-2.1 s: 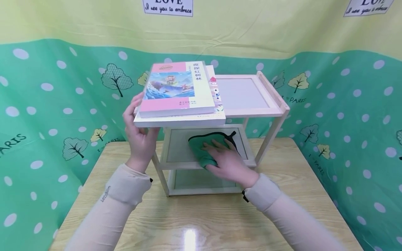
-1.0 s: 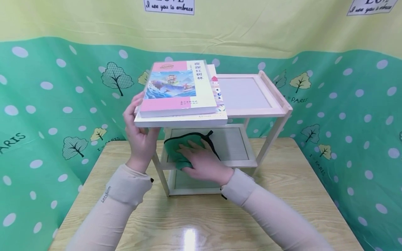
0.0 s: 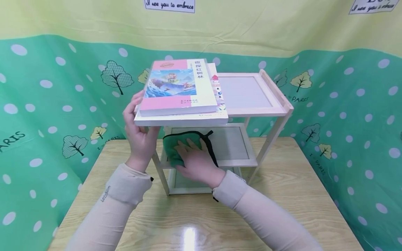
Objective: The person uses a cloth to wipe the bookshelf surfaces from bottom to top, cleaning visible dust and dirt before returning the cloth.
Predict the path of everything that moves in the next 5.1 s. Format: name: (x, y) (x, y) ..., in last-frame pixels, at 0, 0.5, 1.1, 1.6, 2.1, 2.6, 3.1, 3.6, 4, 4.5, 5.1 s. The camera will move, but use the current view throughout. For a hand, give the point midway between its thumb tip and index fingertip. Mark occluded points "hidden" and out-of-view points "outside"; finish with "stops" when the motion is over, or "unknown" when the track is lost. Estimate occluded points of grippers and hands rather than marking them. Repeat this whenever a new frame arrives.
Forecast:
green cleaning cloth with black trim: (183, 144) (184, 142) (183, 138) (183, 137) (184, 136) (184, 135) (189, 136) (198, 138) (197, 138) (197, 136) (196, 135)
right hand: (172, 156) (171, 152) (170, 145) unknown

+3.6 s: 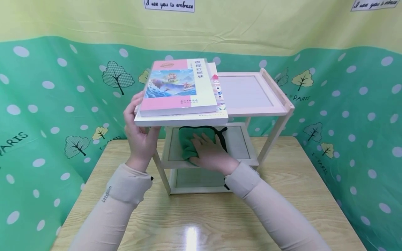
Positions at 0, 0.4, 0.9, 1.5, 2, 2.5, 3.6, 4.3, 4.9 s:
green cleaning cloth with black trim: (199, 138) (198, 137) (197, 136) (197, 134) (199, 135) (202, 136) (213, 138) (213, 136) (213, 134)

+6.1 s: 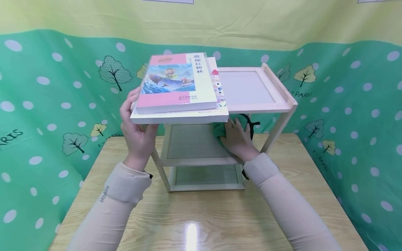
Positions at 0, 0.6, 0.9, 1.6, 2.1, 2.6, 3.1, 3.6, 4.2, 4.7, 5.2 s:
green cleaning cloth with black trim: (225, 128) (226, 128) (227, 131) (223, 137) (212, 142) (201, 143) (194, 143) (190, 139) (187, 136) (191, 143) (193, 149)
right hand: (221, 124) (222, 130) (224, 134) (220, 144) (210, 152) (199, 152) (191, 152) (187, 146) (185, 142) (192, 151) (194, 156)

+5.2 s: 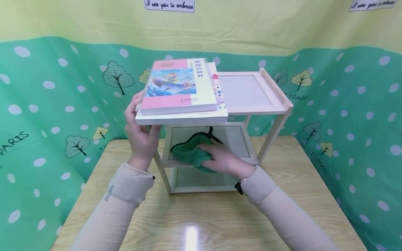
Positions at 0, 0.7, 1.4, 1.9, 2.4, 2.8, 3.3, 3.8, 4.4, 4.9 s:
green cleaning cloth with black trim: (194, 150) (211, 157) (269, 147) (258, 128) (247, 109) (239, 94) (237, 92) (234, 82) (232, 76) (230, 72)
right hand: (195, 156) (217, 159) (295, 140) unknown

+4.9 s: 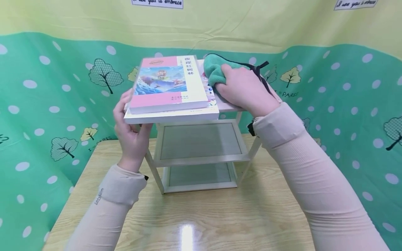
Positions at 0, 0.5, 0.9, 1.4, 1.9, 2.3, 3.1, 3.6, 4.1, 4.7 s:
green cleaning cloth with black trim: (221, 70) (221, 70) (221, 72) (225, 77) (230, 80) (231, 87) (228, 91) (224, 83) (219, 74) (219, 70)
right hand: (218, 77) (217, 75) (221, 80) (233, 84) (247, 85) (244, 94) (237, 103) (232, 92) (226, 83) (224, 78)

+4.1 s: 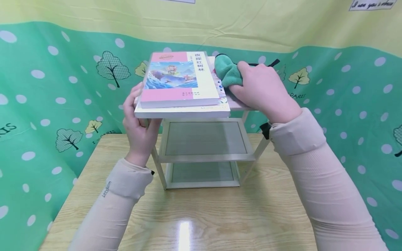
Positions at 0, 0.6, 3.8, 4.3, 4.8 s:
green cleaning cloth with black trim: (230, 72) (230, 68) hidden (295, 116) (286, 118)

